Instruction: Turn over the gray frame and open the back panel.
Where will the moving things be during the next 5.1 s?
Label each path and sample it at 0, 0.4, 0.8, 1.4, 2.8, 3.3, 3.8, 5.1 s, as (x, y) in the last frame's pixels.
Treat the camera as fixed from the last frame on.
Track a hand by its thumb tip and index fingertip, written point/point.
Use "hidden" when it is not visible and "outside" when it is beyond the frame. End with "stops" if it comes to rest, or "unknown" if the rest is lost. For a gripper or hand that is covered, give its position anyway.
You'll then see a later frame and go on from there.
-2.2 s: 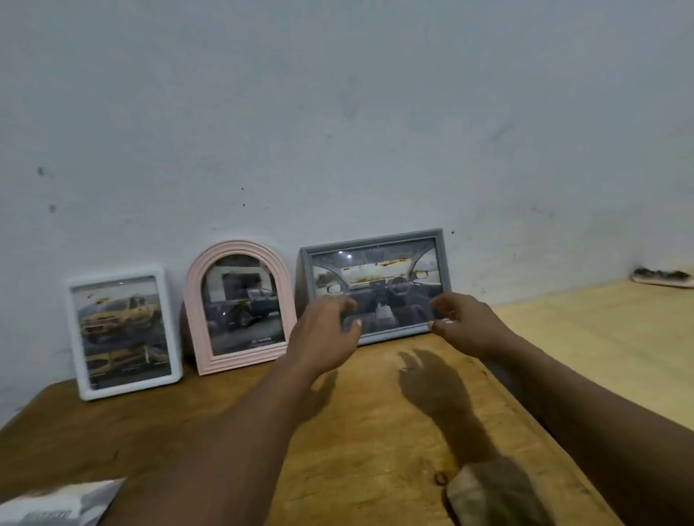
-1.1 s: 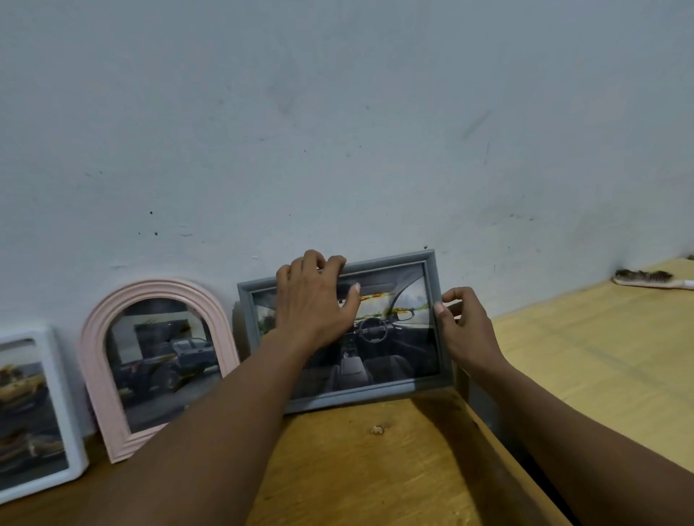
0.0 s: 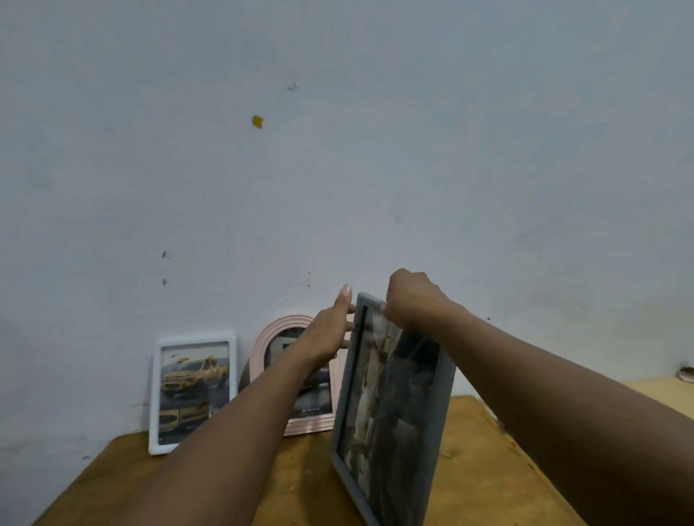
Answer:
gray picture frame: (390, 418) (339, 422) (278, 487) outside outside outside (366, 514) (351, 522)
brown cardboard back panel: hidden hidden (305, 443) (370, 473) (377, 493) (381, 482) (392, 470) (362, 460)
purple car brochure with car interior photo: (388, 418) (335, 420) (241, 407) outside outside outside outside outside
left hand: (349, 286)/(358, 307) (312, 276)/(321, 300) (252, 339)/(258, 330) (255, 450)/(261, 425) (250, 464)/(267, 461) (260, 470)/(258, 447) (271, 477)/(267, 448) (258, 425)/(253, 414)
right hand: (387, 307)/(392, 304) (337, 317)/(325, 326) (294, 380)/(293, 381) (281, 511)/(310, 465) (267, 514)/(308, 487) (279, 499)/(302, 508) (296, 481)/(307, 479) (264, 486)/(284, 484)

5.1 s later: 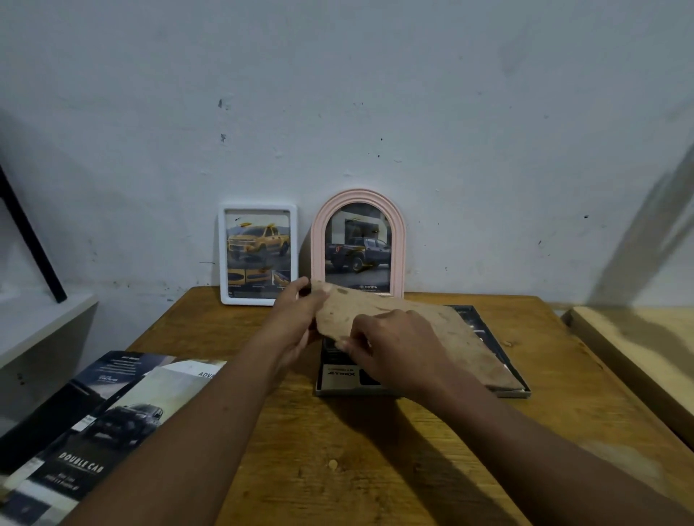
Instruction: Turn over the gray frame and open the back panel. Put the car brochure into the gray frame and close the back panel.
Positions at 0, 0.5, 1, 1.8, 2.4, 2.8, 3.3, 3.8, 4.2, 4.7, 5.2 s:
brown cardboard back panel: (418, 336) (388, 327) (393, 450) (417, 479) stops
purple car brochure with car interior photo: (347, 372) (347, 372) (347, 372) (416, 357) (375, 356) (369, 354) (379, 342) (526, 350) (540, 357) stops
left hand: (326, 288)/(319, 280) (299, 308)/(305, 283) (304, 425)/(295, 390) (352, 380)/(336, 345) (318, 362)/(309, 342) (321, 365)/(313, 357) (329, 349)/(319, 341) (510, 384)/(495, 361) (538, 386)/(516, 372) (526, 382)/(506, 369) (520, 377)/(501, 375)
right hand: (337, 336)/(355, 339) (456, 318)/(474, 306) (490, 457)/(502, 435) (479, 382)/(498, 362) (423, 373)/(449, 358) (440, 368)/(438, 340) (447, 326)/(443, 299) (619, 341)/(607, 316) (599, 367)/(591, 335) (548, 380)/(543, 363) (560, 378)/(545, 359)

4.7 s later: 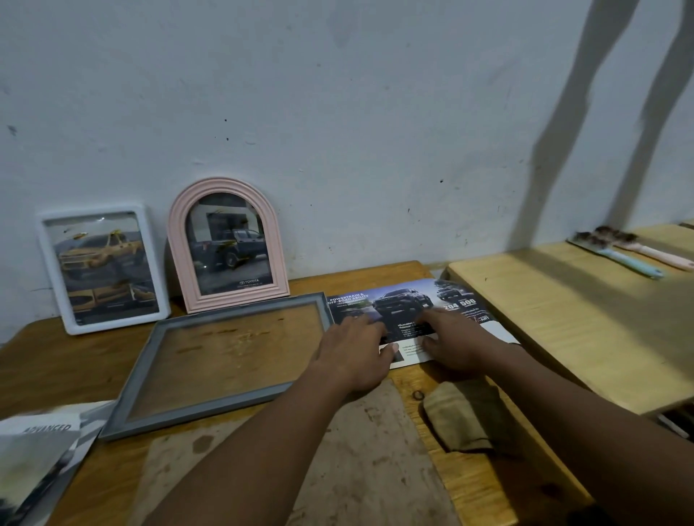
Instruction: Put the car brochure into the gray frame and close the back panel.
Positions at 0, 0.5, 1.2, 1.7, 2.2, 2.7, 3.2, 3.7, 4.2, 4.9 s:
Hilux Travo car brochure: (76, 456) (76, 456) (76, 456) (76, 456) outside outside (57, 406) (227, 355) (244, 355) (238, 360)
left hand: (396, 343)/(383, 335) (389, 340)/(377, 342) (210, 355)/(203, 340) (3, 472)/outside (23, 470)/outside (13, 466)/outside (26, 451)/outside (174, 380)/(163, 350) (182, 367)/(177, 364) (196, 369)/(186, 346)
right hand: (417, 336)/(414, 321) (427, 332)/(416, 318) (246, 348)/(238, 324) (61, 455)/(65, 397) (36, 437)/(25, 393) (36, 391)/(31, 366) (121, 320)/(102, 300) (283, 290)/(263, 281) (287, 321)/(286, 301) (281, 334)/(293, 319)

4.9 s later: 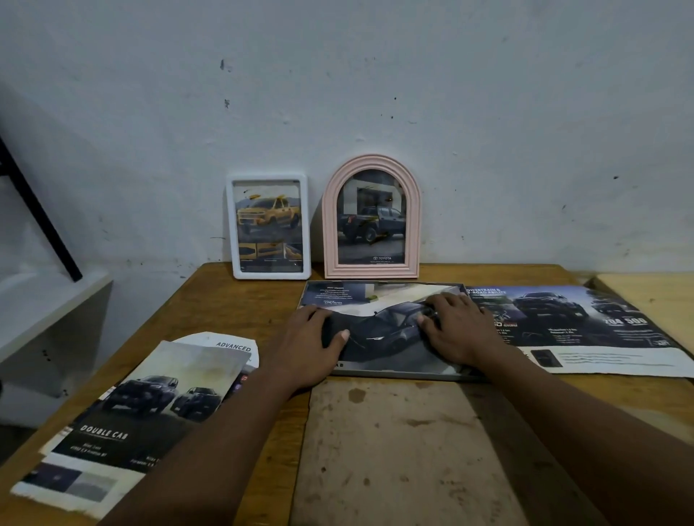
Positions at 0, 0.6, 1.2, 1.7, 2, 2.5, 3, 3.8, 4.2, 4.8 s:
gray picture frame: (386, 334) (394, 342) (392, 365) (392, 365) (392, 365) (392, 365) (392, 365) (392, 365) (392, 336) (384, 336)
brown cardboard back panel: (418, 450) (418, 450) (439, 476) (417, 472) (397, 382) (388, 303) (384, 320) (384, 329) (391, 333) (386, 343)
Hilux Travo car brochure: (385, 329) (395, 338) (326, 358) (326, 358) (326, 358) (326, 358) (326, 358) (326, 358) (312, 354) (306, 366)
left hand: (344, 328)/(332, 306) (343, 332)/(322, 303) (370, 421)/(343, 369) (336, 404)/(329, 390) (334, 338)/(326, 325) (344, 290)/(335, 268) (341, 305)/(335, 285) (340, 302)/(329, 285) (351, 299)/(337, 277) (351, 296)/(336, 285)
right hand: (420, 314)/(428, 302) (454, 332)/(463, 308) (515, 419)/(528, 388) (516, 401)/(506, 408) (468, 336)/(465, 338) (431, 285)/(433, 279) (428, 299)/(432, 294) (425, 309)/(433, 301) (419, 299)/(430, 289) (421, 293)/(432, 292)

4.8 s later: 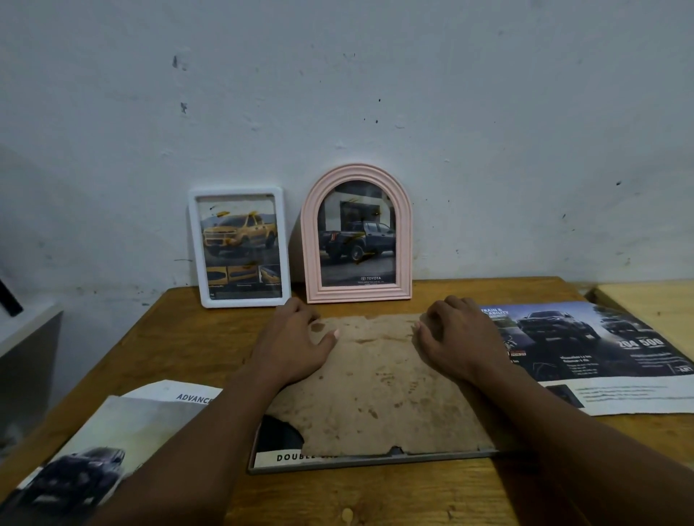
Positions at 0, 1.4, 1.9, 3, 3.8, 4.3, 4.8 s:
gray picture frame: (380, 396) (387, 406) (391, 401) (392, 416) (390, 408) (403, 408) (409, 398)
brown cardboard back panel: (380, 382) (384, 384) (384, 382) (385, 403) (383, 394) (393, 395) (404, 382)
Hilux Travo car brochure: (282, 447) (279, 449) (279, 452) (290, 495) (302, 478) (297, 482) hidden
left hand: (338, 327)/(320, 312) (294, 295)/(293, 298) (310, 314)/(285, 295) (323, 352)/(303, 330) (350, 354)/(312, 313) (333, 353)/(310, 324) (351, 375)/(322, 338)
right hand: (417, 322)/(429, 318) (440, 327)/(452, 310) (442, 319)/(455, 304) (432, 340)/(443, 335) (409, 351)/(427, 312) (454, 353)/(466, 324) (491, 333)/(495, 319)

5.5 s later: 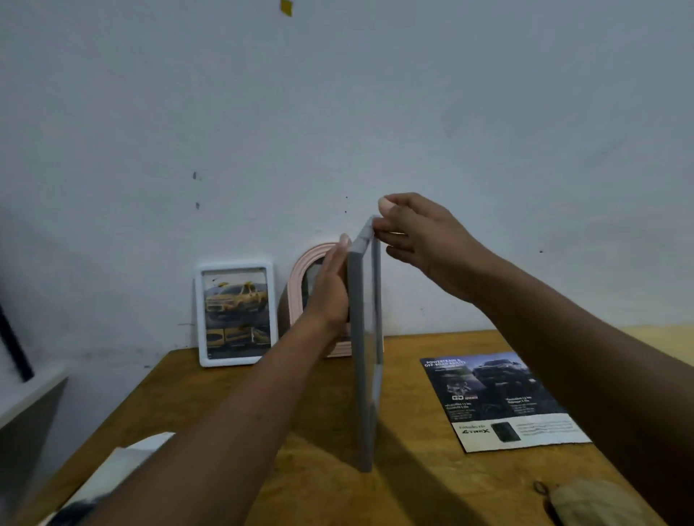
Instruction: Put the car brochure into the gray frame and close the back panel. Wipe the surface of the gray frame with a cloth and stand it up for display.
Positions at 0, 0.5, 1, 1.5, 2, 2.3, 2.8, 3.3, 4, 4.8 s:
gray picture frame: (365, 342) (326, 363) (347, 422) (348, 424) (348, 424) (348, 424) (348, 424) (354, 419) stops
Hilux Travo car brochure: hidden (326, 361) (347, 419) (348, 421) (348, 421) (348, 421) (348, 421) (358, 417) (355, 417) (350, 416)
tan cloth: (602, 505) (602, 505) (602, 505) (602, 505) (560, 496) (542, 454) (350, 365) (291, 404) (313, 398) (373, 389)
left hand: (351, 230)/(365, 246) (273, 287)/(256, 268) (294, 424)/(270, 398) (390, 428)/(362, 384) (514, 469)/(484, 415) (491, 437)/(467, 393) (281, 387)/(270, 357) (268, 398)/(256, 359) (281, 402)/(278, 363) (291, 394)/(289, 362)
right hand: (382, 202)/(380, 202) (359, 347)/(369, 335) (399, 406)/(417, 381) (429, 417)/(435, 394) (566, 524)/(555, 472) (557, 473)/(545, 463) (349, 366)/(342, 356) (294, 402)/(284, 385) (311, 396)/(309, 394) (369, 390)/(365, 379)

